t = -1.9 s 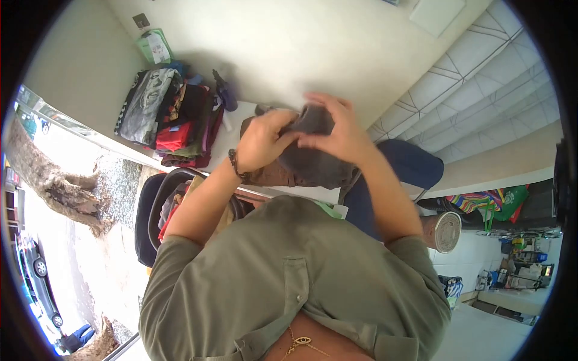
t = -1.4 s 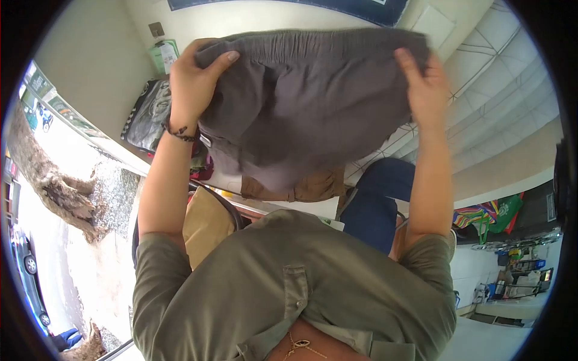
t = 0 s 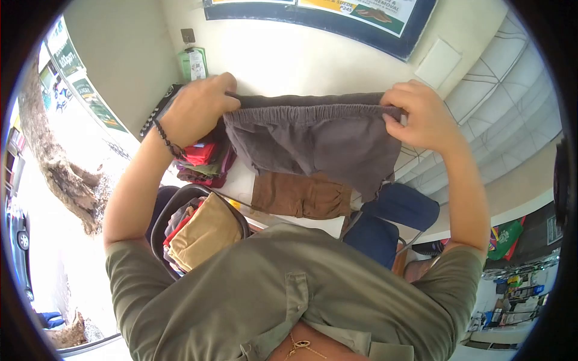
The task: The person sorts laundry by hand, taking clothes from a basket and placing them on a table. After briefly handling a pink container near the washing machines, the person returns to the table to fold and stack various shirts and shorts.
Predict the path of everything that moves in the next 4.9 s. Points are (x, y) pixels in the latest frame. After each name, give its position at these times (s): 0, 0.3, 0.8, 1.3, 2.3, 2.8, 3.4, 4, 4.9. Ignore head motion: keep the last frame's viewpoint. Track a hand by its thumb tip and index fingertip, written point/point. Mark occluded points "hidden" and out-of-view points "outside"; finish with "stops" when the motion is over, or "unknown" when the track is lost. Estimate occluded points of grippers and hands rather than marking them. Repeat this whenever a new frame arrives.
dark gray shorts: (312, 140) (310, 111) (312, 107) (324, 190) (303, 139) (309, 183) (311, 179) (310, 185) (310, 150)
left hand: (215, 108)/(230, 103) (209, 73)/(200, 65) (226, 71)/(215, 66) (161, 120)/(191, 86) (263, 125)/(270, 103) (276, 181)/(260, 169) (290, 172)/(285, 150) (303, 179)/(300, 156) (287, 93)/(278, 102)
right hand: (390, 117)/(392, 111) (405, 77)/(421, 73) (394, 64)/(399, 56) (445, 81)/(462, 66) (350, 119)/(350, 103) (348, 194)/(356, 191) (331, 178)/(346, 160) (347, 200)/(347, 206) (385, 174)/(370, 167)

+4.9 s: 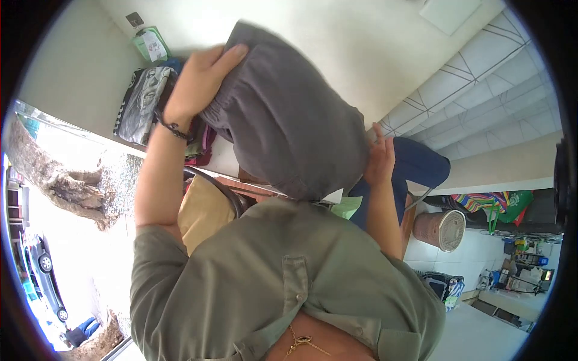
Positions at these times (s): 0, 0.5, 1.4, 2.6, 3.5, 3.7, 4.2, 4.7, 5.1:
dark gray shorts: (289, 117) (288, 152) (288, 145) stops
tan Porsche T-shirt: (204, 213) (204, 213) (204, 213) (204, 213) (192, 239) (190, 242) (185, 251) (148, 279) (170, 251)
left hand: (241, 56)/(236, 68) (241, 142)/(234, 141) (280, 146)/(272, 124) (226, 234)/(207, 211) (180, 240)/(161, 232) (177, 244)/(169, 240) (171, 260)/(163, 257) (158, 252)/(170, 238) (154, 248)/(162, 234)
right hand: (388, 136)/(370, 125) (332, 141)/(340, 134) (309, 144)/(320, 127) (291, 171)/(295, 148) (246, 220)/(245, 201) (217, 212)/(215, 194) (200, 217)/(200, 197) (174, 309)/(164, 309) (215, 258)/(206, 250)

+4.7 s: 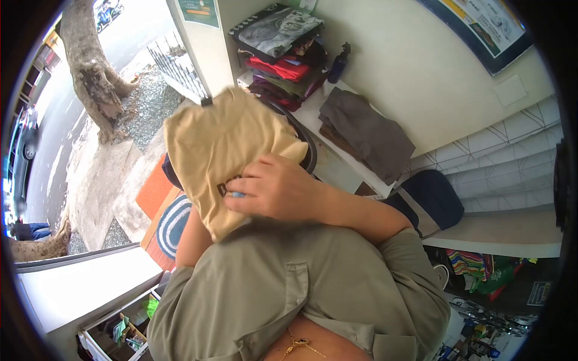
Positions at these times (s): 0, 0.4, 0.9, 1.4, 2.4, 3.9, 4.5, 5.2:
tan Porsche T-shirt: (230, 153) (245, 154) (256, 144) (355, 98) (349, 111) stops
black garment with red print: hidden (299, 145) (299, 145) (299, 145) (299, 145) (268, 172) (374, 118) (400, 138)
left hand: (220, 152)/(238, 148) (208, 150)/(224, 143) (232, 129)/(247, 128) (334, 68)/(343, 78) (298, 151)/(296, 123) (254, 170)/(246, 151) (344, 107)/(342, 105) (365, 149)/(366, 136)
right hand: (249, 203)/(233, 199) (281, 189)/(275, 176) (302, 157)/(305, 141) (374, 110)/(372, 107) (338, 131)/(346, 112) (282, 164)/(288, 150) (380, 129)/(377, 118) (400, 152)/(415, 149)

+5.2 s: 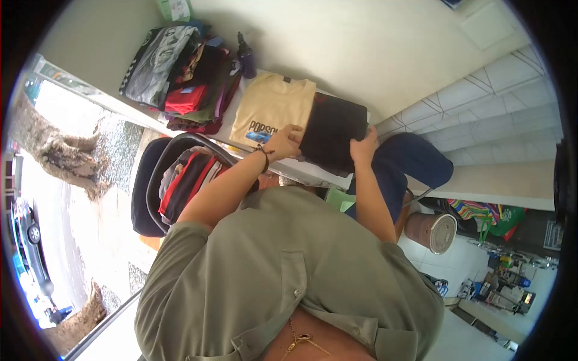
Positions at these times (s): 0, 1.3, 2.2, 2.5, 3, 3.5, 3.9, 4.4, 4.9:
black garment with red print: (333, 132) (309, 173) (309, 173) hidden hidden hidden hidden hidden hidden
red, black and white striped shirt: (191, 180) (205, 190) (318, 104) (341, 127) (342, 125) (350, 121) stops
pink T-shirt: hidden hidden (215, 197) (215, 197) (215, 197) (208, 205) (226, 138) (270, 119) (266, 115)
gray graphic T-shirt: hidden hidden (173, 183) (173, 183) (173, 183) (173, 183) (173, 183) (173, 183) (190, 194)
left hand: (300, 149)/(300, 131) (185, 211)/(180, 205) (197, 202)/(181, 182) (200, 193)/(182, 175) (197, 191)/(180, 177) (195, 198)/(191, 190) (190, 132)/(193, 120) (221, 145)/(229, 134) (179, 203)/(167, 194)
right hand: (349, 134)/(368, 123) (213, 207)/(226, 194) (344, 117)/(335, 91) (358, 133)/(358, 126) (358, 132)/(373, 121) (241, 193)/(237, 165) (246, 131)/(243, 113) (296, 145)/(279, 134) (232, 185)/(216, 175)

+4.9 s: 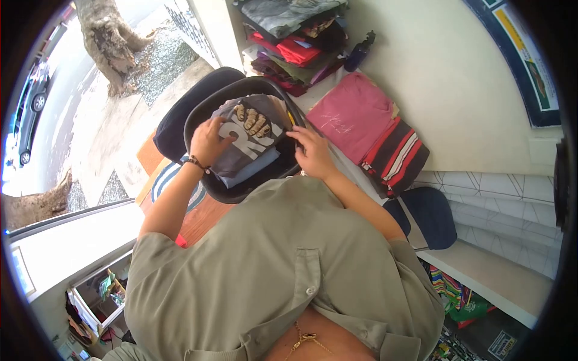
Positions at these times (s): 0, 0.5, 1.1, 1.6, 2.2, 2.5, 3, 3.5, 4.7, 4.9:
gray graphic T-shirt: (246, 135) (251, 140) (417, 93) (410, 149) (416, 136) (427, 140) (401, 151) (405, 156) stops
light blue graphic T-shirt: (253, 169) (253, 169) (253, 169) (253, 169) (253, 169) (253, 169) (253, 169) (241, 148) (225, 141) (232, 139)
left hand: (233, 137)/(226, 122) (219, 150)/(223, 136) (378, 26)/(376, 16) (355, 158)/(367, 154) (386, 139)/(383, 145) (345, 146)/(345, 147) (258, 176)/(258, 140) (228, 130)/(215, 118) (224, 166)/(234, 150) (229, 164)/(243, 153)
right hand: (299, 150)/(292, 132) (292, 129)/(292, 119) (465, 94)/(466, 90) (427, 179)/(427, 168) (407, 148)/(396, 143) (429, 150)/(423, 141) (408, 149)/(426, 141) (371, 140)/(385, 128) (266, 122)/(261, 141) (263, 119)/(250, 141)

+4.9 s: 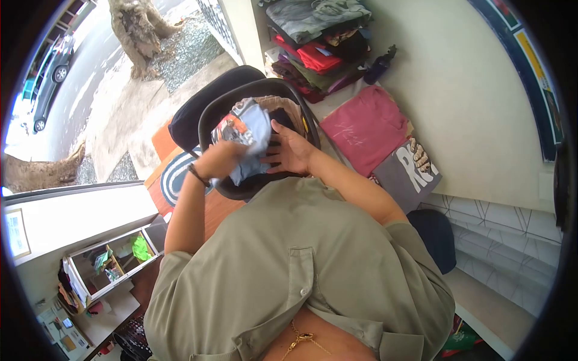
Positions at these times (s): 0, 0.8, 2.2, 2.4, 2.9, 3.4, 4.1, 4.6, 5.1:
light blue graphic T-shirt: (244, 137) (256, 156) (376, 126) stops
navy shorts: (280, 122) (280, 122) (280, 122) (280, 122) (266, 149) (271, 143) (431, 157) (411, 168) (411, 168)
left hand: (236, 161)/(252, 152) (251, 141)/(244, 130) (259, 142)/(260, 121) (249, 144)/(247, 118) (258, 140)/(244, 120) (259, 133)/(261, 125) (407, 138)/(407, 136) (399, 140)/(409, 119) (354, 141)/(364, 125)
right hand: (274, 122)/(261, 141) (288, 131)/(279, 147) (383, 143)/(381, 141) (383, 143)/(382, 140) (331, 139)/(344, 117) (318, 160)/(323, 150) (452, 172)/(446, 164) (417, 163)/(439, 156) (401, 164)/(419, 159)

